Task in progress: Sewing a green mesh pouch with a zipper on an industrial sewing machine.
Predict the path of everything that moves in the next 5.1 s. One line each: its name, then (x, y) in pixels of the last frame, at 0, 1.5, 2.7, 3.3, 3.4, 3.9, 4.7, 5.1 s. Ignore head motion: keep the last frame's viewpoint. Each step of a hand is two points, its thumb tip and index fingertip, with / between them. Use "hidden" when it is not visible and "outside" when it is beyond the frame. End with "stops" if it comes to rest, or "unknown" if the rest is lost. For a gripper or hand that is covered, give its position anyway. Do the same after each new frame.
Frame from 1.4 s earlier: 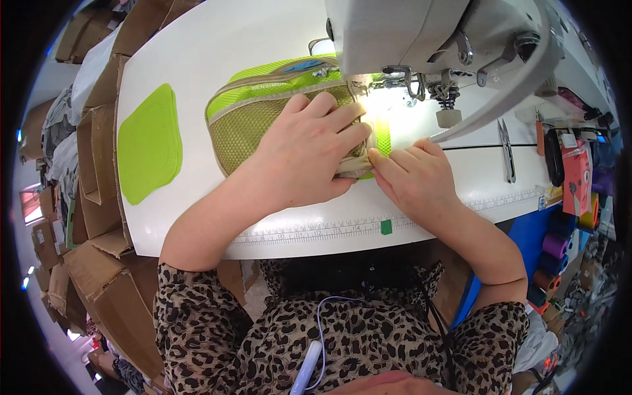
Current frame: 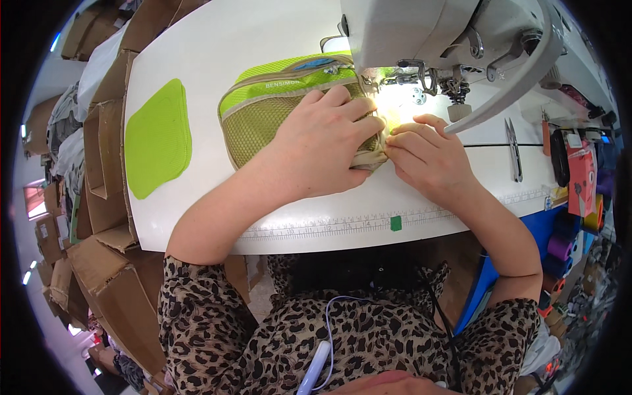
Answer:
green mesh zipper pouch: (288, 114) (293, 106) (289, 104) (285, 105) (286, 105) (280, 90) (284, 86) (291, 65)
left hand: (355, 164)/(376, 126) (352, 145)/(370, 136) (352, 142)/(369, 131) (355, 142)/(371, 130) (356, 141)/(372, 129) (344, 123)/(369, 112) (339, 121)/(355, 106) (341, 94)/(355, 87)
right hand: (398, 158)/(394, 148) (398, 152)/(398, 144) (400, 149)/(394, 141) (403, 154)/(397, 143) (405, 153)/(398, 142) (396, 143)/(392, 125) (386, 124)/(383, 109) (387, 119)/(380, 98)

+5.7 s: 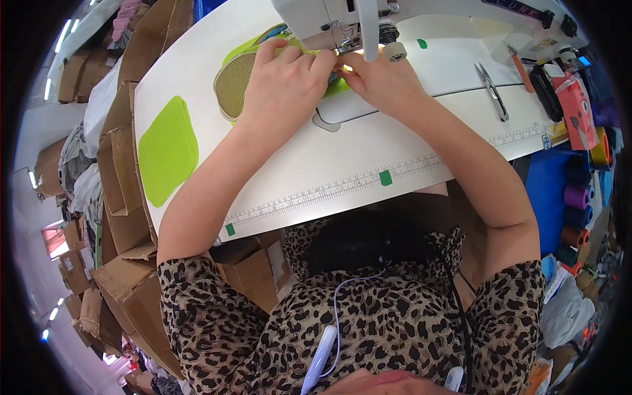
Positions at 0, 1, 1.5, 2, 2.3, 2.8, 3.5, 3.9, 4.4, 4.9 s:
green mesh zipper pouch: (267, 67) (263, 64) (271, 58) (283, 62) (279, 60) (278, 60) (270, 61) (276, 58) (277, 100) (265, 101)
left hand: (314, 71)/(317, 65) (315, 71)/(319, 67) (314, 77)/(317, 76) (294, 80)/(297, 72) (290, 77)/(298, 73) (296, 81)/(300, 76) (329, 123)/(335, 97) (330, 106)/(335, 82) (302, 115)/(309, 90) (304, 117)/(311, 96)
right hand: (343, 72)/(339, 67) (337, 77)/(336, 71) (335, 77)/(335, 69) (332, 78)/(333, 73) (329, 80)/(330, 75) (329, 81)/(332, 74) (342, 74)/(346, 68) (354, 86)/(361, 78) (361, 130)/(353, 117) (354, 132)/(344, 117)

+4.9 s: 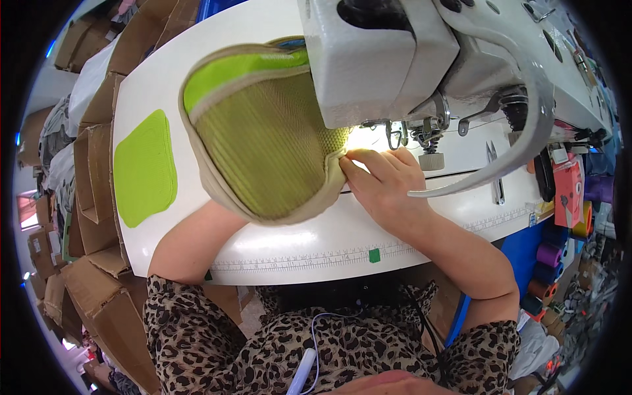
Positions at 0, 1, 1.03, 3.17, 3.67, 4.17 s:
green mesh zipper pouch: (265, 130) (273, 147) (273, 147) (270, 156) (275, 155) (284, 161)
left hand: (305, 158)/(314, 131) (288, 143)/(319, 138) (287, 143)/(319, 139) unknown
right hand: (353, 180)/(347, 165) (364, 176)/(359, 162) (364, 176)/(358, 162) (364, 176)/(355, 162) (369, 166)/(356, 154) (366, 167)/(357, 155)

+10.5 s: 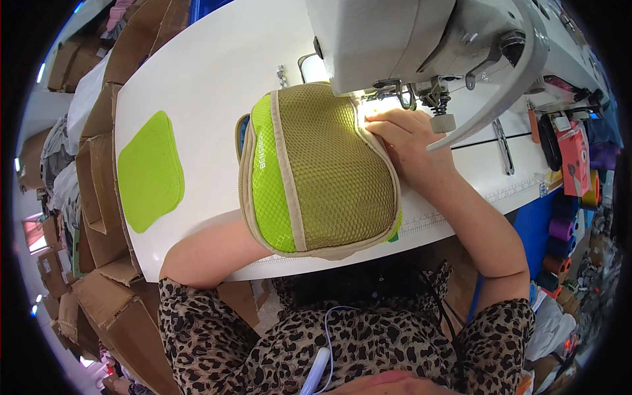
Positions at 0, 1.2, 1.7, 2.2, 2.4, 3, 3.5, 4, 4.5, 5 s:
green mesh zipper pouch: (318, 166) (314, 168) (314, 163) (314, 150) (305, 136) (326, 100) (332, 105) (304, 91) (313, 124) (317, 135)
right hand: (380, 143)/(371, 130) (383, 154)/(380, 144) (379, 153)/(372, 131) (374, 141)/(364, 123) (365, 129)/(358, 113) (351, 103)/(351, 87) (350, 101)/(352, 86) (372, 93)/(376, 82) (377, 154)/(377, 143) (387, 179)/(379, 162)

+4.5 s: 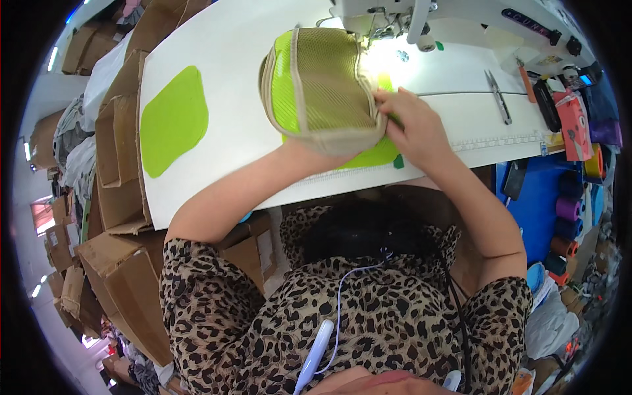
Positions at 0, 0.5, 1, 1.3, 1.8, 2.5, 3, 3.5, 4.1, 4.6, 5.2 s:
green mesh zipper pouch: (321, 89) (324, 100) (318, 100) (329, 98) (324, 102) (320, 96) (317, 89) (317, 69) (322, 60) (318, 62) (324, 65)
left hand: (373, 135)/(382, 110) (365, 155)/(368, 114) (360, 158)/(364, 118) (340, 241)/(376, 213) (356, 104)/(364, 86) (352, 93)/(362, 74) (350, 82)/(357, 56) (356, 104)/(362, 92) (366, 94)/(373, 87) (366, 89)/(371, 81) (368, 99)/(362, 91)
right hand: (380, 117)/(380, 107) (390, 141)/(381, 123) (390, 139)/(382, 121) (393, 137)/(384, 121) (388, 135)/(383, 120) (389, 126)/(382, 111) (385, 109)/(376, 95) (384, 97)/(383, 89) (375, 93)/(377, 89) stops

